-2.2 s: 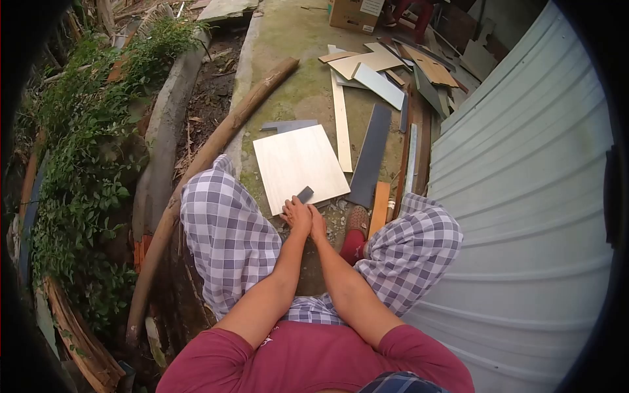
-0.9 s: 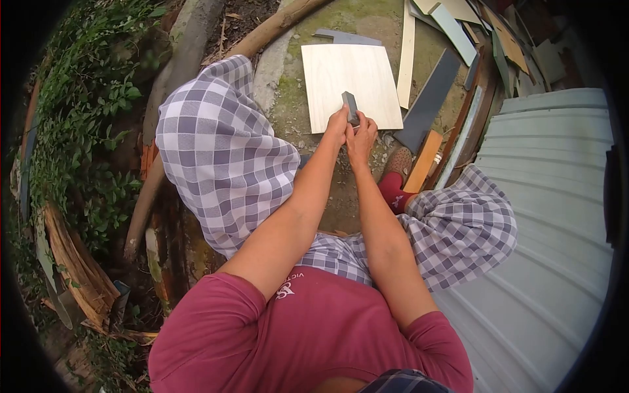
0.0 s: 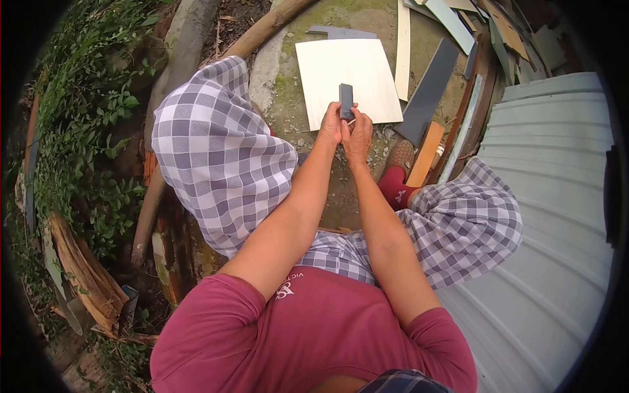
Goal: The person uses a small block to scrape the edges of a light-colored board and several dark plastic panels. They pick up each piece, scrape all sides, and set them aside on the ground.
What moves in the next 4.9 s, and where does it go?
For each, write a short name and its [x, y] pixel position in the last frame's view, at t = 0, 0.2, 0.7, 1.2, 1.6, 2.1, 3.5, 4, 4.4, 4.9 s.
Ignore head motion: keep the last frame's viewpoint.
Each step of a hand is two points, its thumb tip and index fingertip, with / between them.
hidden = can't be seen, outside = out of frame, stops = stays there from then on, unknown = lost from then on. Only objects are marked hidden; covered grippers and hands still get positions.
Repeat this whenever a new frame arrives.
small dark gray sanding block: [346, 101] [345, 103] [354, 112] [352, 107] [350, 89] [357, 44] [365, 90] [368, 48] [370, 43] [382, 78]
left hand: [340, 101]/[352, 101] [350, 109]/[339, 102] [354, 121]/[347, 117] [353, 117]/[340, 104] [351, 101]/[343, 83] [357, 54]/[350, 39] [361, 104]/[357, 85] [366, 61]/[361, 45] [371, 49]/[365, 36] [379, 92]/[376, 74]
right hand: [344, 124]/[354, 109] [352, 126]/[359, 116] [356, 127]/[363, 122] [356, 118]/[362, 109] [352, 103]/[355, 88] [361, 58]/[360, 42] [367, 107]/[368, 87] [371, 64]/[370, 46] [375, 51]/[374, 37] [382, 95]/[385, 76]

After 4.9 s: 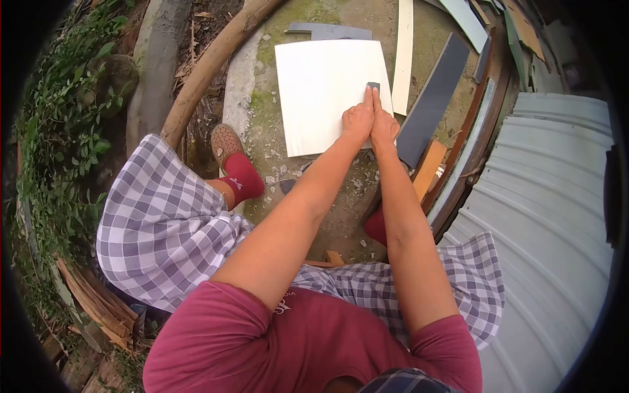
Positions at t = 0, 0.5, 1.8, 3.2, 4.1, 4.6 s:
small dark gray sanding block: [374, 92] [377, 125] [369, 50] [373, 129] [350, 103] [358, 52]
left hand: [369, 110]/[365, 87] [369, 144]/[368, 120] [367, 60]/[361, 43] [364, 149]/[362, 128] [345, 125]/[339, 104] [355, 67]/[350, 53]
right hand: [373, 112]/[377, 89] [373, 147]/[381, 125] [371, 62]/[371, 44] [369, 151]/[373, 129] [348, 123]/[347, 102] [355, 67]/[356, 53]

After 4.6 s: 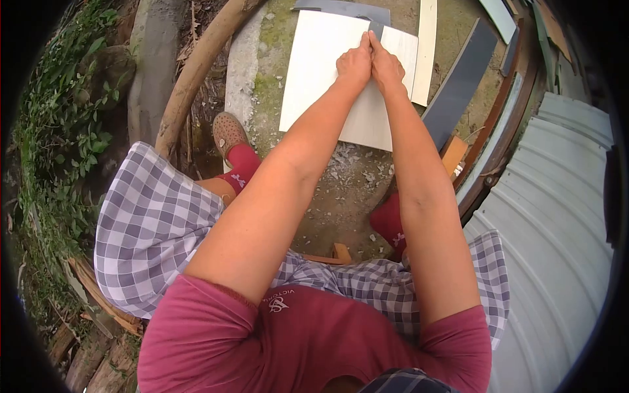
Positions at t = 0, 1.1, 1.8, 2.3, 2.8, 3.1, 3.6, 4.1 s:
small dark gray sanding block: [374, 33] [372, 89] [359, 110] [343, 93] [350, 49] [356, 26] [365, 29] [355, 80]
left hand: [370, 51]/[364, 34] [366, 109]/[361, 91] [352, 133]/[346, 117] [338, 114]/[332, 109] [346, 68]/[338, 64] [354, 40]/[346, 37] [356, 44]/[350, 41] [345, 98]/[340, 93]
right hand: [371, 50]/[371, 35] [367, 110]/[369, 90] [353, 129]/[353, 110] [338, 113]/[337, 94] [346, 67]/[344, 49] unknown

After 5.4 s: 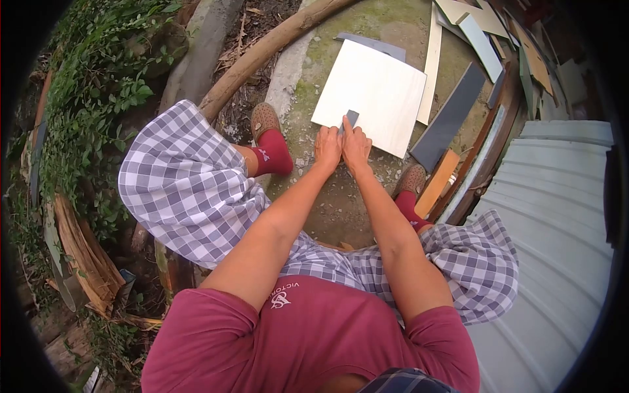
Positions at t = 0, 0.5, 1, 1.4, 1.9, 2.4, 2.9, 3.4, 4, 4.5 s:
small dark gray sanding block: [349, 121] [342, 107] [343, 105] [344, 90] [360, 51] [360, 60] [348, 102] [337, 110] [327, 88] [340, 46]
left hand: [340, 137]/[337, 132] [335, 123]/[331, 116] [337, 122]/[332, 118] [339, 106]/[333, 103] [354, 63]/[349, 61] [352, 71]/[348, 68] [337, 116]/[333, 113] [326, 124]/[323, 123] [322, 103]/[317, 103] [335, 56]/[331, 56]
right hand: [343, 137]/[346, 118] [341, 122]/[340, 106] [343, 119]/[341, 101] [343, 104]/[341, 88] [355, 62]/[357, 49] [354, 71]/[358, 57] [342, 116]/[346, 98] [333, 124]/[334, 108] [325, 103]/[325, 86] [336, 58]/[338, 45]

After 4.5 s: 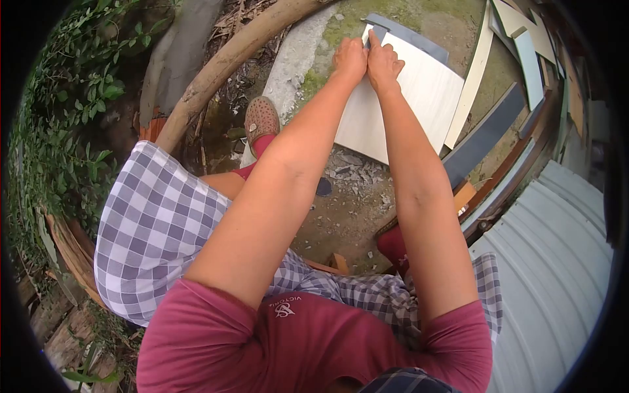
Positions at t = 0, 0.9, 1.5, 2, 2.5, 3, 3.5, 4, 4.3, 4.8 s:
small dark gray sanding block: [375, 36] [360, 109] [355, 145] [370, 155] [372, 157] [374, 158] [378, 151] [376, 154] [377, 155] [405, 158]
left hand: [367, 50]/[361, 48] [348, 126]/[343, 124] [340, 158]/[334, 158] [360, 157]/[353, 158] [359, 155]/[355, 159] [359, 166]/[361, 168] [360, 167]/[363, 165] [366, 164]/[364, 166] [366, 163]/[363, 163] [368, 162]/[366, 162]
right hand: [367, 51]/[371, 34] [351, 125]/[357, 105] [342, 160]/[352, 140] [366, 166]/[381, 151] [367, 166]/[386, 155] [376, 166]/[385, 157] [387, 162]/[389, 155] [386, 163]/[384, 159] [380, 164]/[376, 160] [405, 164]/[401, 161]

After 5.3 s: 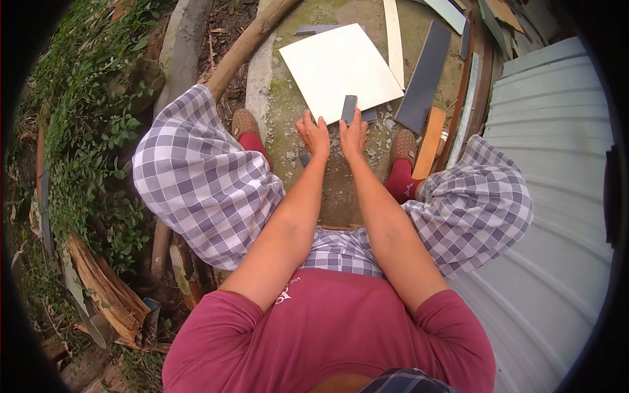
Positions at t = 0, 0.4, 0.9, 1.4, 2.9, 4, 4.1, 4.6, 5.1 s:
light-colored square wooden board: [340, 73] [335, 70] [338, 69] [346, 48] [351, 53] [349, 53] stops
small dark gray sanding block: [348, 109] [348, 107] [350, 104] [360, 86] [336, 23] [351, 0] [355, 1] [350, 10] [406, 46]
left hand: [320, 118]/[307, 112] [315, 108]/[307, 110] [320, 103]/[314, 111] [327, 69]/[317, 66] [320, 23]/[304, 21] [349, 36]/[341, 25] [348, 30]/[338, 20] [341, 39]/[336, 40] [333, 37]/[323, 40]
right hand: [341, 123]/[359, 109] [339, 119]/[357, 98] [343, 116]/[359, 96] [354, 93]/[366, 82] [341, 39]/[340, 19] [357, 14]/outside [360, 13]/outside [357, 23]/[354, 8] [409, 51]/[408, 47]

